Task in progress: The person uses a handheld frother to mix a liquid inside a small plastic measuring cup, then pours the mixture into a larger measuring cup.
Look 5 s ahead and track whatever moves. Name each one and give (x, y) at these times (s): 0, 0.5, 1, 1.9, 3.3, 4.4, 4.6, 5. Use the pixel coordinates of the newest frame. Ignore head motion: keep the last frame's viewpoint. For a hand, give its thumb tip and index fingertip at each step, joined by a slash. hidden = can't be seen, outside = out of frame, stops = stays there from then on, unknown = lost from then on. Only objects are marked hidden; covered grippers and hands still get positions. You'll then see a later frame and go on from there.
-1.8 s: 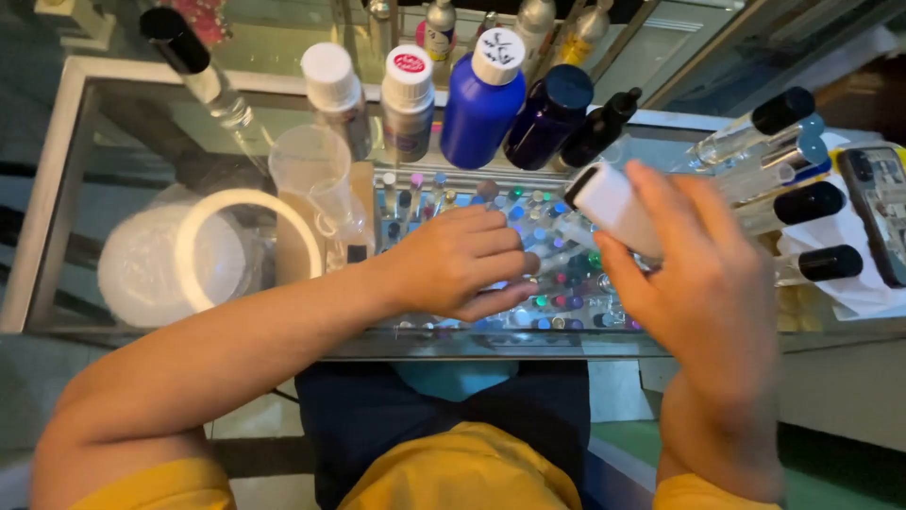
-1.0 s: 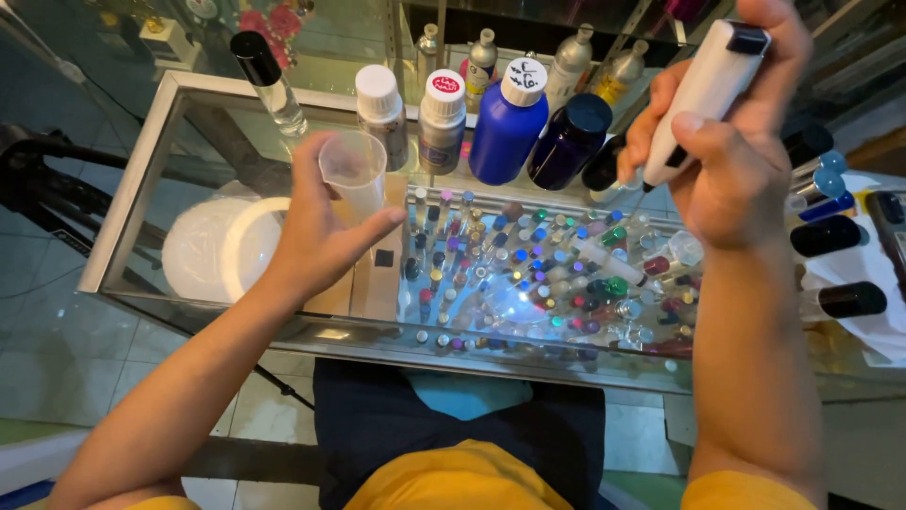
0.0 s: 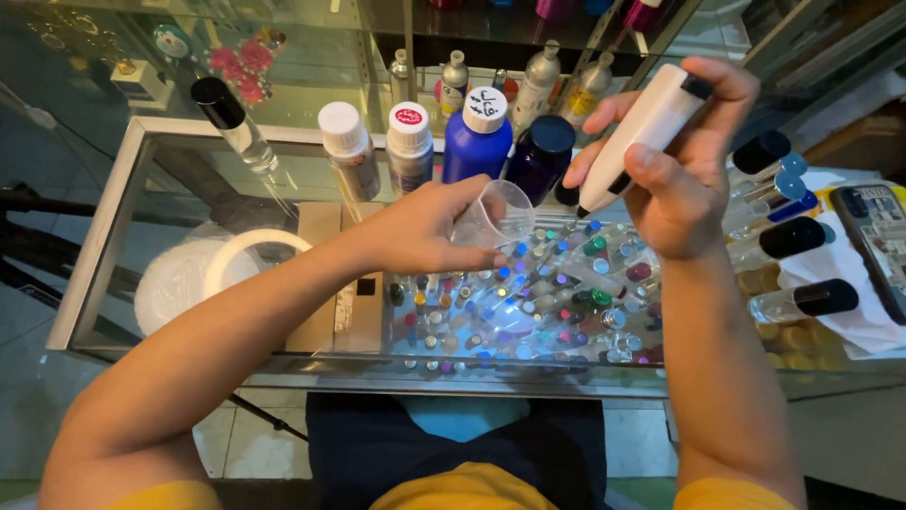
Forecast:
white handheld frother: (641, 137) (612, 152) (633, 149) (620, 148) (646, 154) (648, 158) (651, 157) (715, 141)
clear plastic measuring cup: (493, 222) (469, 221) (471, 220) (470, 219) (468, 215) (471, 219) stops
left hand: (502, 263)/(493, 227) (482, 261)/(477, 223) (484, 261)/(481, 220) (482, 261)/(480, 219) (482, 255)/(481, 215) (482, 262)/(482, 220) (481, 265)/(481, 217) (469, 263)/(473, 224)
right hand: (631, 153)/(680, 79) (604, 167)/(656, 91) (627, 166)/(686, 107) (609, 167)/(671, 103) (645, 159)/(707, 108) (644, 170)/(708, 116) (655, 165)/(717, 114) (742, 148)/(768, 112)

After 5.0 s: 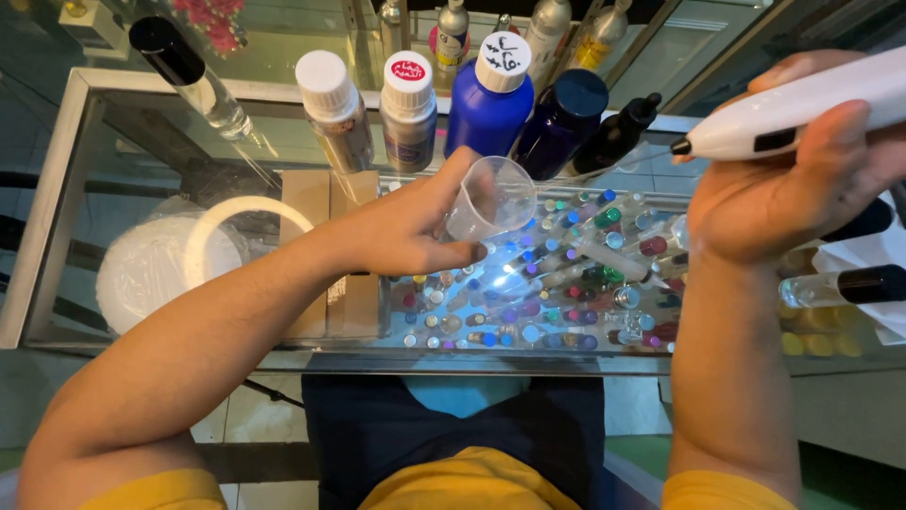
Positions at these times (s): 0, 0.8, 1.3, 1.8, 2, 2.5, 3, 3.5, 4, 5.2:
white handheld frother: (800, 109) (709, 132) (696, 132) (685, 133) (680, 132) (658, 135) (642, 139) (641, 139) (701, 123) (650, 136)
clear plastic measuring cup: (487, 203) (508, 201) (510, 199) (515, 202) (510, 202) (514, 207) (512, 206) stops
left hand: (481, 252)/(486, 206) (490, 251)/(525, 186) (472, 225)/(509, 211) (473, 228)/(513, 212) (475, 228)/(515, 210) (476, 231)/(514, 214) (478, 228)/(526, 204) (477, 226)/(528, 199) stops
right hand: (839, 119)/(880, 71) (727, 143)/(758, 87) (706, 147)/(742, 80) (684, 152)/(763, 78) (676, 153)/(771, 75) (654, 152)/(741, 78) (631, 159)/(716, 99) (632, 155)/(715, 101) (715, 135)/(743, 76) (643, 155)/(732, 90)

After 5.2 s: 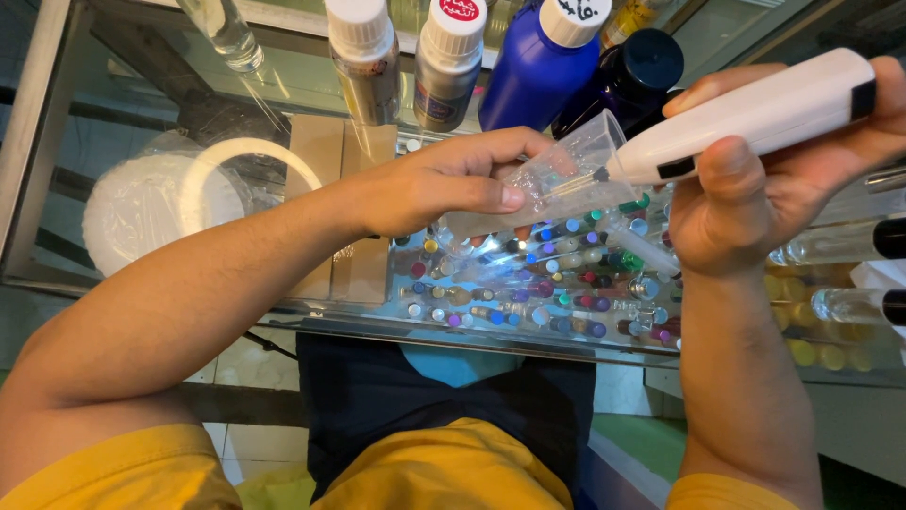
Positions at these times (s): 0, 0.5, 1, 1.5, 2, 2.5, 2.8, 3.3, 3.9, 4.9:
white handheld frother: (739, 118) (797, 108) (765, 112) (738, 116) (772, 108) (781, 106) (754, 109) (740, 114) (789, 104) (750, 116)
right hand: (722, 140)/(865, 72) (826, 117)/(850, 63) (752, 131)/(892, 53) (719, 136)/(859, 70) (755, 131)/outside (784, 122)/(849, 52) (734, 131)/(893, 55) (716, 133)/(858, 58) (791, 122)/(874, 46) (725, 138)/(864, 59)

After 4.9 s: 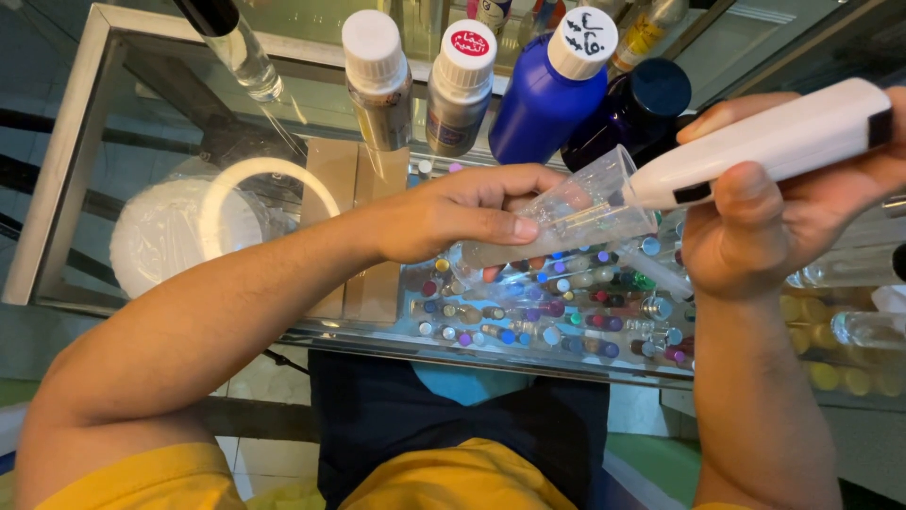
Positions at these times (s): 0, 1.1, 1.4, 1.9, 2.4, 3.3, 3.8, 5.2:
white handheld frother: (757, 146) (762, 146) (755, 148) (795, 140) (743, 149) (800, 140) (754, 152) (743, 155)
right hand: (733, 167)/(869, 93) (741, 166)/(884, 88) (735, 167)/(873, 97) (805, 157)/(872, 87) (723, 162)/(848, 110) (798, 155)/(855, 94) (729, 168)/(862, 115) (727, 174)/(859, 119)

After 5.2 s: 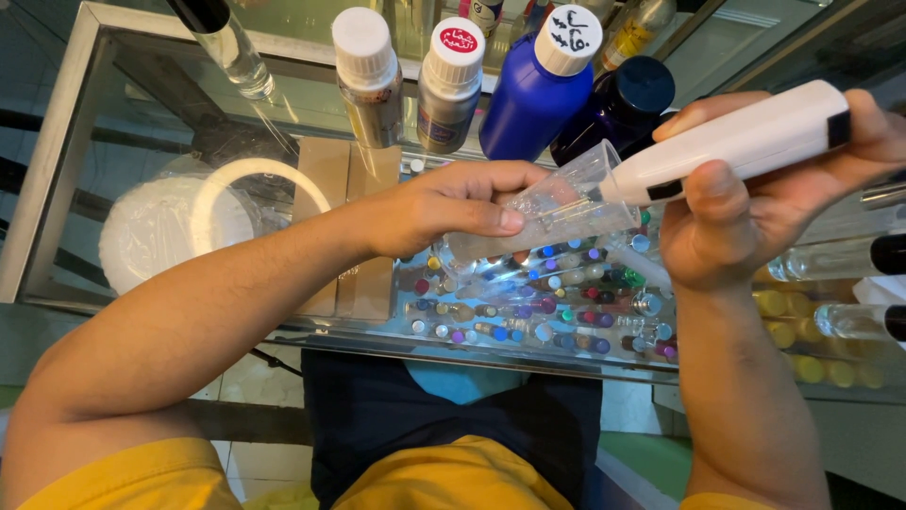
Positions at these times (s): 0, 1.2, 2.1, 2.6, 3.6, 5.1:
white handheld frother: (722, 146) (747, 140) (790, 131) (756, 135) (763, 134) (739, 141)
left hand: (519, 224)/(576, 205) (523, 242)/(579, 200) (523, 236)/(578, 209) (520, 228)/(577, 211) (523, 250)/(556, 212) (523, 216)/(582, 207)
right hand: (708, 165)/(831, 109) (728, 158)/(855, 103) (790, 146)/(883, 80) (747, 154)/(857, 79) (763, 149)/(861, 75) (721, 161)/(853, 89)

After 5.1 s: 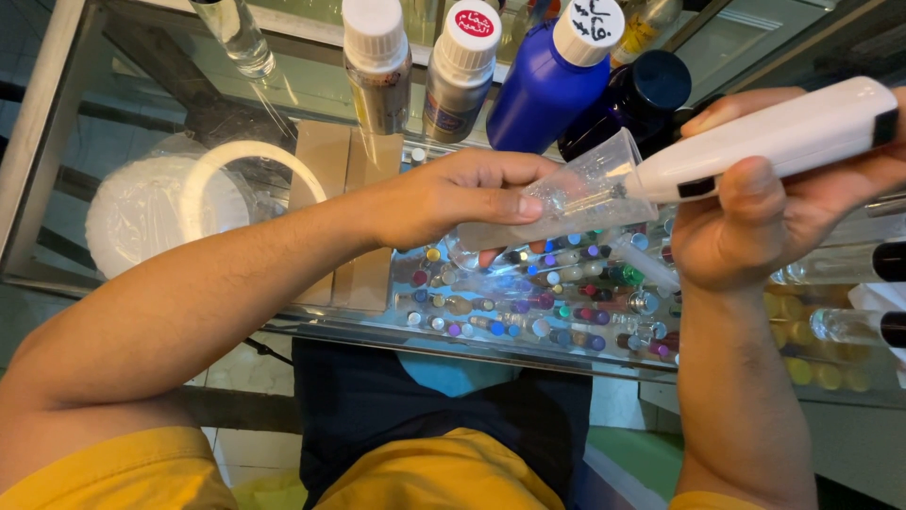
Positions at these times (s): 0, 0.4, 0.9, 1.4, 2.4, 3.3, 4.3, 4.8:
white handheld frother: (760, 142) (805, 144) (757, 141) (798, 143) (761, 139) (760, 141) (764, 142) (745, 141)
left hand: (538, 211)/(595, 204) (538, 212)/(591, 187) stops
right hand: (738, 161)/(887, 92) (852, 153)/(829, 112) (734, 163)/(880, 99) (817, 154)/(832, 113) (737, 154)/(888, 98) (732, 155)/(885, 98) (739, 159)/(894, 99) (728, 155)/(867, 99)

